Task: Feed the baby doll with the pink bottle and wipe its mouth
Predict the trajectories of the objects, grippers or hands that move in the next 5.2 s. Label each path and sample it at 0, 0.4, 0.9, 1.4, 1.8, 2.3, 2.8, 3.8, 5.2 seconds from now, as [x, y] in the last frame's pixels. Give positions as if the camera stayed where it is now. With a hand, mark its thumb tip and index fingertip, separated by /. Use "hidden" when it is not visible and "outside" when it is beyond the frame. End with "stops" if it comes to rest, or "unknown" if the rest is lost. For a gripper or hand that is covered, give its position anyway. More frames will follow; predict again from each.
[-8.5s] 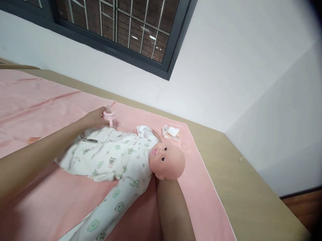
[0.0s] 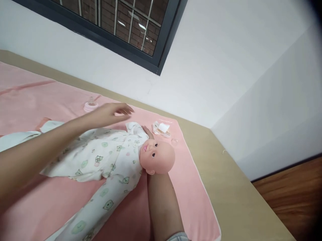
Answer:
baby doll in white pajamas: hidden [112, 159] [115, 161] [119, 162] [107, 145] stops
white wipe: [164, 127] [164, 127] [164, 127] [164, 127] [164, 127] [172, 128] [144, 143] [142, 147] [148, 151]

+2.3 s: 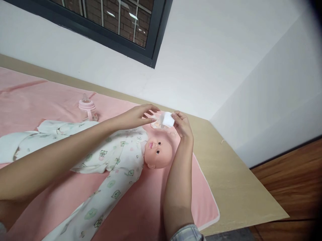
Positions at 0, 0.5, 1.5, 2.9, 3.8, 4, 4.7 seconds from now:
white wipe: [169, 120] [141, 136] [140, 140] [146, 144] [148, 141] stops
left hand: [156, 120]/[159, 112] [142, 134]/[142, 133] [145, 139]/[143, 139] [146, 141]/[145, 144] [141, 137]/[151, 141] stops
right hand: [172, 114]/[173, 116] [149, 130]/[151, 127] [169, 121]/[164, 122] [160, 129]/[158, 129] stops

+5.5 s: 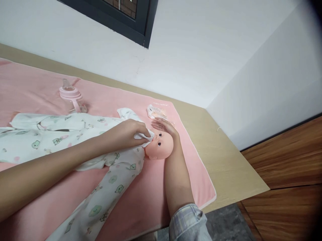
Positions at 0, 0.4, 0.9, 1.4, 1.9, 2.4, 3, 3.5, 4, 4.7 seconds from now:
white wipe: [146, 137] [146, 135] [147, 132] [148, 130] [149, 132] [150, 133] [141, 120] [133, 109] [167, 121] [161, 112]
left hand: [148, 139]/[149, 141] [147, 137]/[148, 139] [147, 133]/[148, 135] [144, 130]/[151, 133] [143, 130]/[151, 132] [144, 131]/[152, 134] [138, 121]/[145, 122] [128, 107]/[134, 108] [113, 92]/[119, 93] [111, 93]/[115, 95]
right hand: [158, 120]/[156, 119] [158, 119]/[156, 119] [158, 119]/[156, 119] [159, 119]/[157, 119] [159, 119]/[157, 119] [159, 118]/[157, 118] [168, 112]/[163, 113] [140, 111]/[136, 116] [170, 120]/[166, 118] [165, 116]/[166, 110]

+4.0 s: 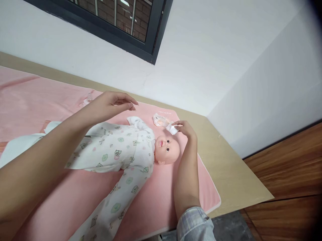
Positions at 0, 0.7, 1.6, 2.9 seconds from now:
pink baby bottle: [87, 102] [87, 102] [93, 107] [137, 116]
clear bottle cap: hidden hidden [176, 129] [154, 105]
white wipe: [172, 129] [167, 120] [166, 120] hidden
left hand: [134, 105]/[138, 106] [132, 106]/[134, 107] [104, 111]/[95, 106] [141, 124]/[146, 99]
right hand: [176, 127]/[172, 126] [171, 124]/[171, 118] [173, 133]/[180, 125] [144, 114]/[150, 90]

